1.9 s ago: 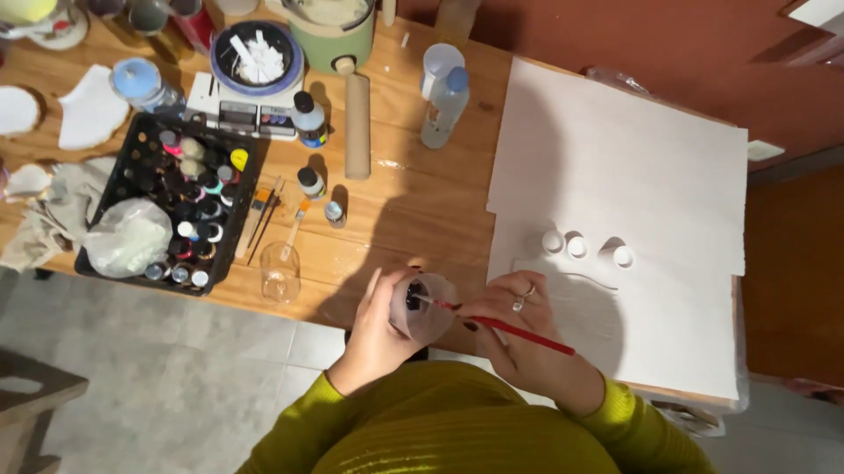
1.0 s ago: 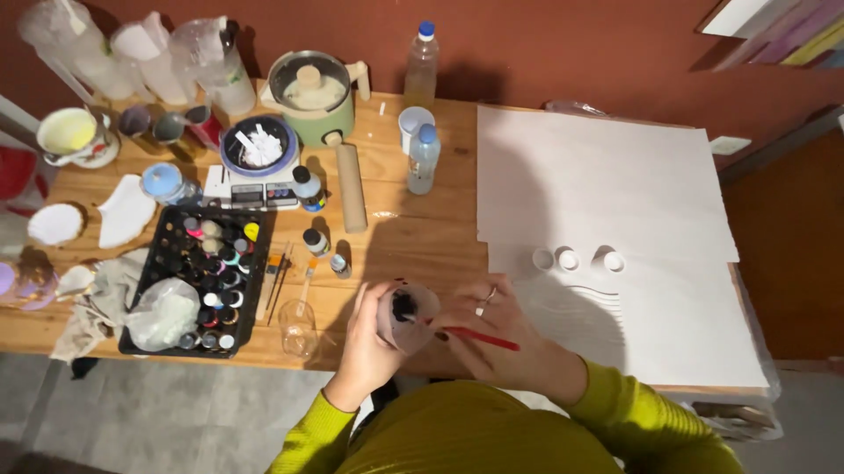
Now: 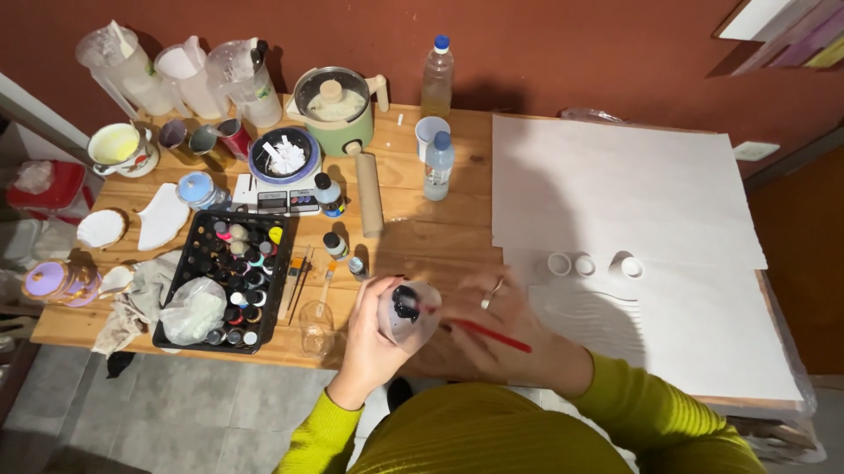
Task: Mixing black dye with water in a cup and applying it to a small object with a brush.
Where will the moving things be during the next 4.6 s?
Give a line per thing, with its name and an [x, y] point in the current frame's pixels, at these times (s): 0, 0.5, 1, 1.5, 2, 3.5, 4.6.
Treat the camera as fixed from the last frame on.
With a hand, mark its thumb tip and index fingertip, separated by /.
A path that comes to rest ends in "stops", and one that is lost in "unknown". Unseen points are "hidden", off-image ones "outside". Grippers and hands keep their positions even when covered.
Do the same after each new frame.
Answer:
translucent plastic mixing cup: [410, 313] [411, 314] [416, 315] [420, 319] [422, 315] stops
left hand: [426, 320]/[396, 279] [427, 321]/[399, 278] [436, 321]/[403, 280] [437, 322]/[408, 282] [438, 329]/[411, 280] stops
right hand: [456, 328]/[440, 315] [461, 326]/[447, 315] [465, 328]/[452, 315] [468, 328]/[454, 314] [459, 330]/[443, 318] [466, 338]/[454, 326] [474, 324]/[459, 312]

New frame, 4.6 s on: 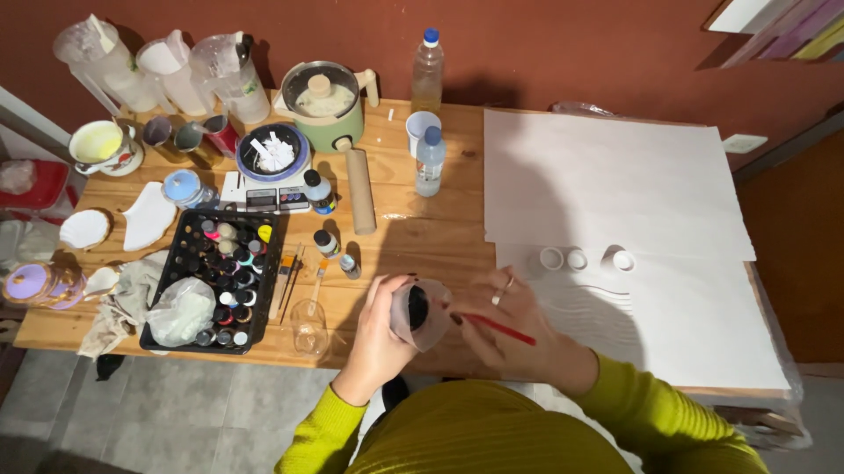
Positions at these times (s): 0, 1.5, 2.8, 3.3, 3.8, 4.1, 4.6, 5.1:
translucent plastic mixing cup: [421, 313] [408, 314] [411, 315] [412, 314] [412, 315] [412, 314] [412, 315] [403, 309]
red-handled paintbrush: [480, 320] [469, 333] [474, 334] [471, 345] [473, 339] [466, 337] [475, 329] [465, 340]
left hand: [432, 323]/[410, 277] [426, 322]/[398, 280] [428, 325]/[401, 280] [427, 326]/[400, 279] [430, 325]/[402, 280] [429, 326]/[402, 279] [428, 325]/[402, 281] [421, 318]/[391, 275]
right hand: [469, 322]/[454, 310] [456, 331]/[443, 317] [458, 330]/[441, 314] [454, 346]/[439, 331] [454, 326]/[441, 317] [450, 331]/[439, 321] [462, 322]/[445, 312] [452, 336]/[438, 323]

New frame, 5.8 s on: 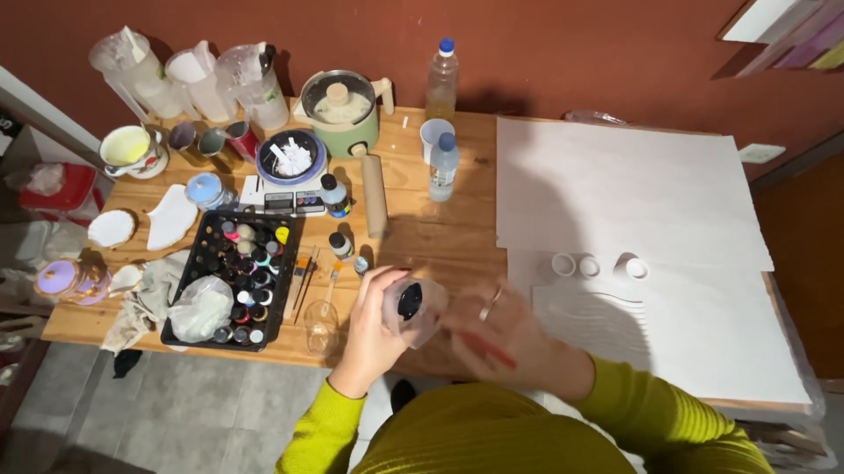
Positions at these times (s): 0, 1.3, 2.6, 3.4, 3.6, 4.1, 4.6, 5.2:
red-handled paintbrush: [470, 340] [484, 322] [487, 325] [481, 343] [492, 304] [458, 280] [419, 303] [403, 305]
left hand: [428, 315]/[402, 272] [429, 319]/[409, 274] [435, 324]/[411, 277] [431, 323]/[414, 273] [434, 324]/[409, 270] [436, 317]/[408, 293] [424, 323]/[401, 294] [401, 310]/[398, 304]
right hand: [458, 332]/[445, 321] [464, 320]/[455, 306] [472, 325]/[458, 310] [463, 341]/[450, 327] [474, 306]/[464, 296] [454, 292]/[445, 285] [430, 315]/[420, 307] [369, 288]/[359, 263]

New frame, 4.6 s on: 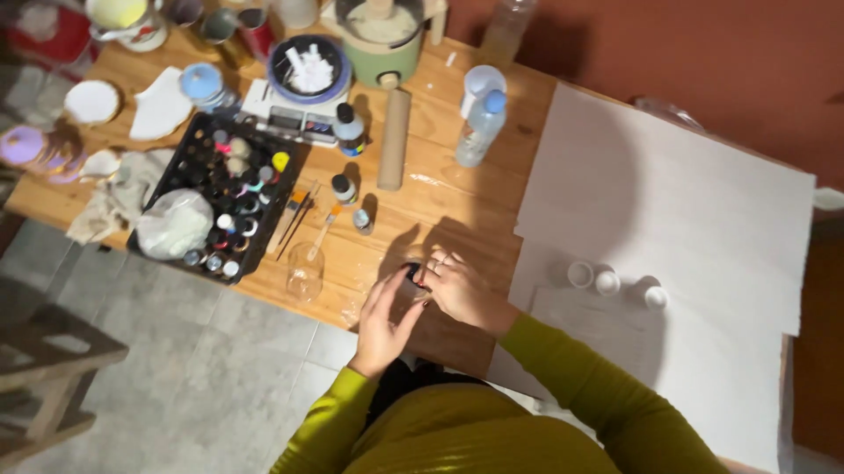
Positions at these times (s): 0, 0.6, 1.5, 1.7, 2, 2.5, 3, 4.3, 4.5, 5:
red-handled paintbrush: [422, 275] [404, 280] [409, 279] [410, 278] [408, 279] [403, 274] [398, 279] stops
small black dye bottle with flip cap: [361, 221] [361, 221] [499, 256] [509, 268] [510, 271] [476, 258] [435, 267] stops
left hand: [422, 303]/[405, 267] [401, 285]/[399, 277] [397, 282]/[398, 277] [398, 281]/[398, 274] [399, 280]/[398, 274] [393, 275]/[392, 270] [394, 281]/[392, 275] stops
right hand: [430, 291]/[422, 280] [371, 242]/[367, 212] [522, 223]/[487, 229] [533, 236]/[494, 245] [544, 238]/[502, 250] [463, 268]/[477, 249] [450, 275]/[437, 240] [428, 278]/[430, 267] stops

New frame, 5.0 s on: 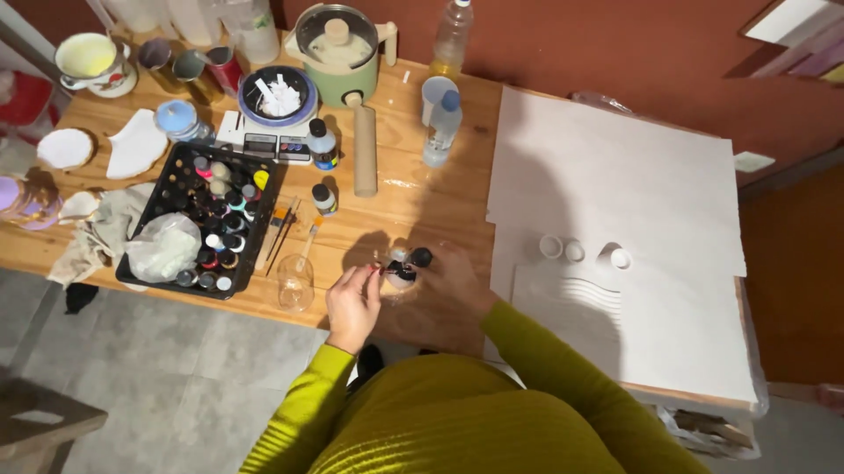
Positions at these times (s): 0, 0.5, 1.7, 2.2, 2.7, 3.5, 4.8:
red-handled paintbrush: [382, 269] [382, 269] [384, 272] [382, 272] [381, 268] [383, 253] [445, 265]
small black dye bottle with flip cap: [418, 258] [435, 249] [422, 256] [441, 239] [436, 210] [393, 188] [393, 188]
left hand: [376, 271]/[376, 267] [377, 272]/[376, 269] [377, 273]/[377, 269] [378, 275]/[378, 271] [376, 272]/[376, 267] [379, 258]/[377, 253] [403, 291]/[399, 244]
right hand: [413, 268]/[417, 252] [434, 262]/[435, 239] [421, 262]/[419, 251] [459, 238]/[456, 232] [443, 209]/[425, 216] [394, 224]/[395, 196] [438, 271]/[426, 259]

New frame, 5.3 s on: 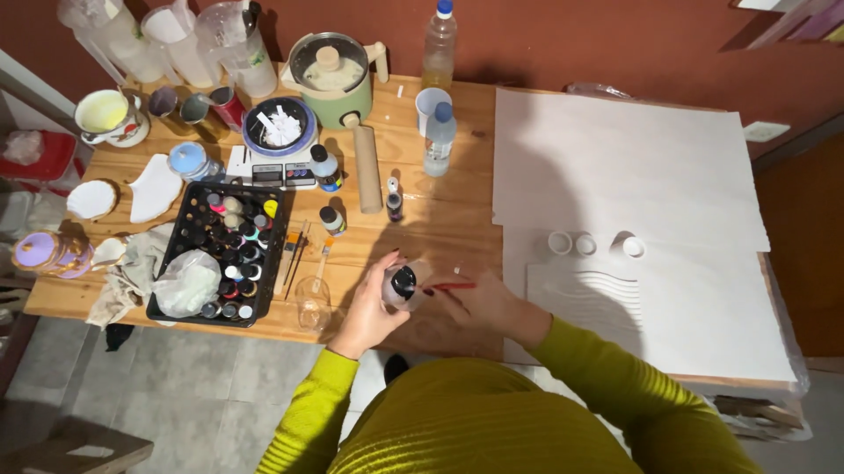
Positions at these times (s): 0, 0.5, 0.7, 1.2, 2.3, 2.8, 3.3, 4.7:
red-handled paintbrush: [446, 286] [456, 289] [455, 289] [455, 300] [464, 304] [462, 300] [462, 307] [459, 307]
right hand: [439, 295]/[424, 288] [446, 292]/[433, 281] [445, 292]/[432, 282] [445, 303]/[434, 296] [452, 307]/[439, 297] [453, 304]/[445, 294] [453, 310]/[443, 301] [447, 305]/[435, 297]

